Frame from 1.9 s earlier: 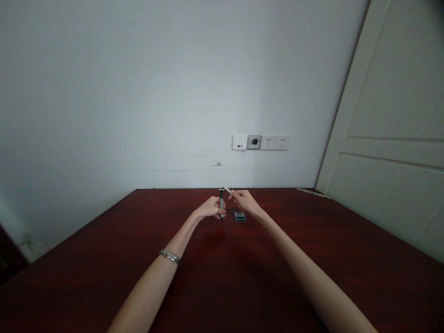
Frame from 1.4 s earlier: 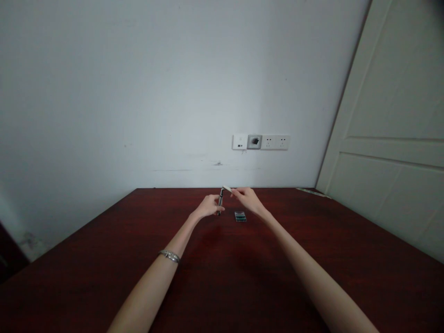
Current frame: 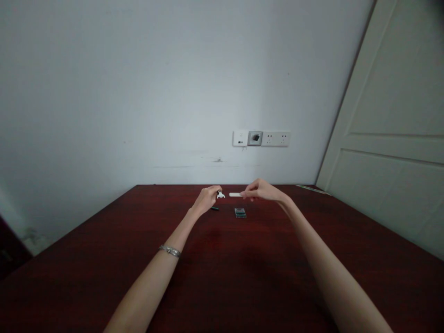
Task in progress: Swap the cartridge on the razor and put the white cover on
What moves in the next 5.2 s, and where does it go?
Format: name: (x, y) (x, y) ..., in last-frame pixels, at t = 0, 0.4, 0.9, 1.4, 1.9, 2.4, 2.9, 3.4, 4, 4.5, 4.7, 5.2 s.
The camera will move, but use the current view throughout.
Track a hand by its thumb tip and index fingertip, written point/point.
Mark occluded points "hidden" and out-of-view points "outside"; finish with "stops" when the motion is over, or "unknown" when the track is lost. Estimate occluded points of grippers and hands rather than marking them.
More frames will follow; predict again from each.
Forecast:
grey and black razor handle: (219, 193) (220, 195) (218, 192) (217, 189) (225, 197) (226, 199) (223, 196) (224, 196) (221, 195) stops
white toothbrush: (249, 194) (248, 196) (249, 193) (254, 187) (250, 187) (247, 187) (252, 182) (243, 198) (246, 197) (239, 196) (250, 189) (241, 196)
left hand: (216, 195)/(224, 194) (216, 195)/(224, 195) (214, 194)/(222, 192) (220, 194)/(222, 193) (231, 207)/(227, 202) (231, 208)/(228, 204) (228, 204)/(225, 201) (229, 204)/(226, 200) (227, 203)/(224, 200) (225, 203)/(224, 200) (223, 200)/(224, 199) (217, 194)/(227, 191)
right hand: (240, 195)/(244, 201) (238, 197)/(243, 202) (239, 194)/(244, 199) (246, 186)/(252, 192) (235, 182)/(239, 189) (238, 183)/(243, 191) (244, 178)/(247, 186) (231, 183)/(233, 191) (232, 184)/(235, 191) (229, 186)/(232, 195) (236, 184)/(239, 192) (233, 197)/(240, 204)

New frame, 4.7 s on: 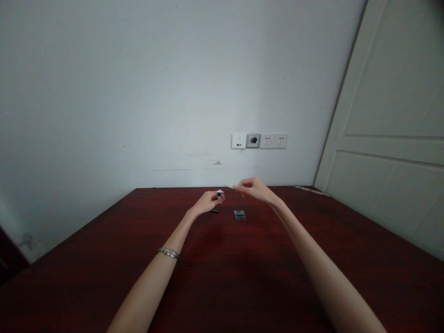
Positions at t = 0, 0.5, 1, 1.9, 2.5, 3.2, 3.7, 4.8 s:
white toothbrush: (249, 191) (240, 198) (240, 195) (239, 191) (244, 187) (244, 190) (246, 186) (243, 188)
right hand: (235, 187)/(239, 194) (232, 199)/(239, 206) (231, 196)/(237, 202) (232, 181)/(230, 190) (236, 177)/(234, 185) (237, 182)/(235, 189) (234, 188)/(233, 189) (234, 188)/(233, 191)

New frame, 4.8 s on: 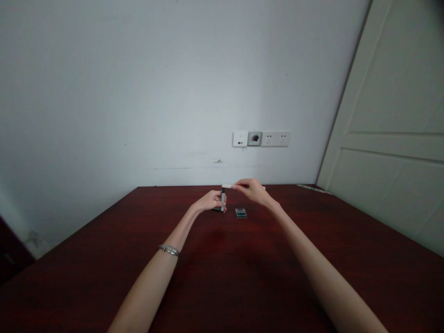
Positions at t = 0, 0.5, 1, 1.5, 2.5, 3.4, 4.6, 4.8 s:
grey and black razor handle: (223, 199) (222, 197) (224, 197) (221, 197) (217, 196) stops
white toothbrush: (244, 187) (246, 187) (244, 189) (250, 188) (243, 199) (230, 225) stops
left hand: (228, 205)/(225, 203) (227, 205)/(224, 203) (228, 204)/(225, 201) (226, 204)/(223, 202) (222, 201)/(221, 199) stops
right hand: (234, 186)/(234, 190) (237, 186)/(237, 191) (235, 187)/(235, 191) (243, 184)/(244, 191) (237, 193)/(238, 197) (227, 218)/(229, 220) (243, 208)/(242, 210) (242, 211)/(241, 212)

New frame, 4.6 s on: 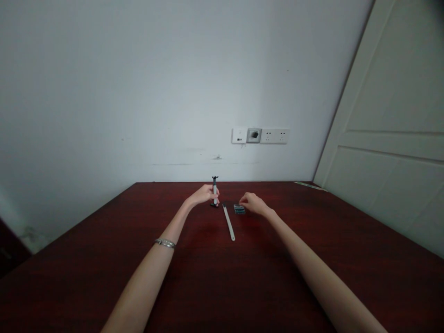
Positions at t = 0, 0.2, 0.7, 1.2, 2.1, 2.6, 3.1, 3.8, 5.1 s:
razor cartridge with green strip: hidden hidden hidden hidden (238, 205) (232, 191) (230, 195) (229, 194) (232, 186)
right hand: (241, 204)/(240, 205) (240, 207)/(239, 208) (240, 209)/(239, 210) (239, 209)/(239, 209) (240, 204)/(240, 207) (233, 190)/(232, 194) (230, 193)/(229, 197) (228, 196)/(226, 196) (234, 186)/(232, 183)

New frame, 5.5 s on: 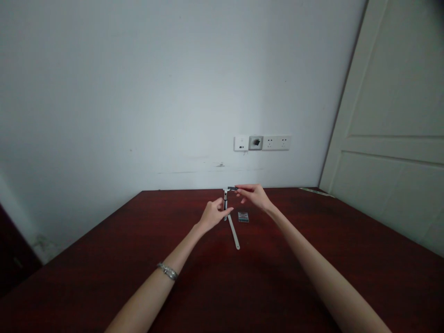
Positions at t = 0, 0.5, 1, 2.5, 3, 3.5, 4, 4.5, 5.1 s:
left hand: (232, 210)/(228, 208) (234, 212)/(226, 215) (234, 212)/(226, 216) (235, 213)/(231, 216) (235, 212)/(232, 216) (235, 211)/(232, 217) (235, 211)/(233, 214) (235, 210)/(232, 213) (233, 206)/(233, 208)
right hand: (237, 191)/(234, 187) (234, 192)/(231, 188) (233, 193)/(229, 190) (234, 196)/(230, 195) (234, 196)/(230, 195) (234, 196)/(229, 196) (234, 196)/(229, 193) (236, 194)/(232, 187) (230, 199)/(228, 200)

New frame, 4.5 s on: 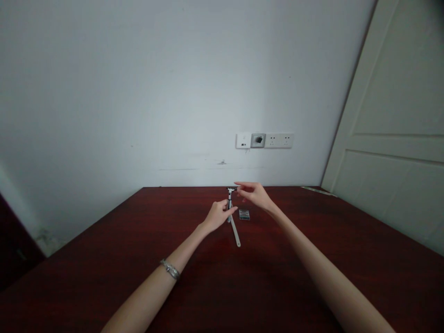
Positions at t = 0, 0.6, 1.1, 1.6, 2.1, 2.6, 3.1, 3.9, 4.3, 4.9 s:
right hand: (238, 191)/(233, 184) (231, 196)/(229, 197) (231, 199)/(232, 203) (230, 196)/(232, 199) (230, 194)/(232, 197) (230, 194)/(231, 194) (237, 186)/(234, 182) (230, 198)/(231, 201) (231, 197)/(233, 202) (230, 198)/(234, 204)

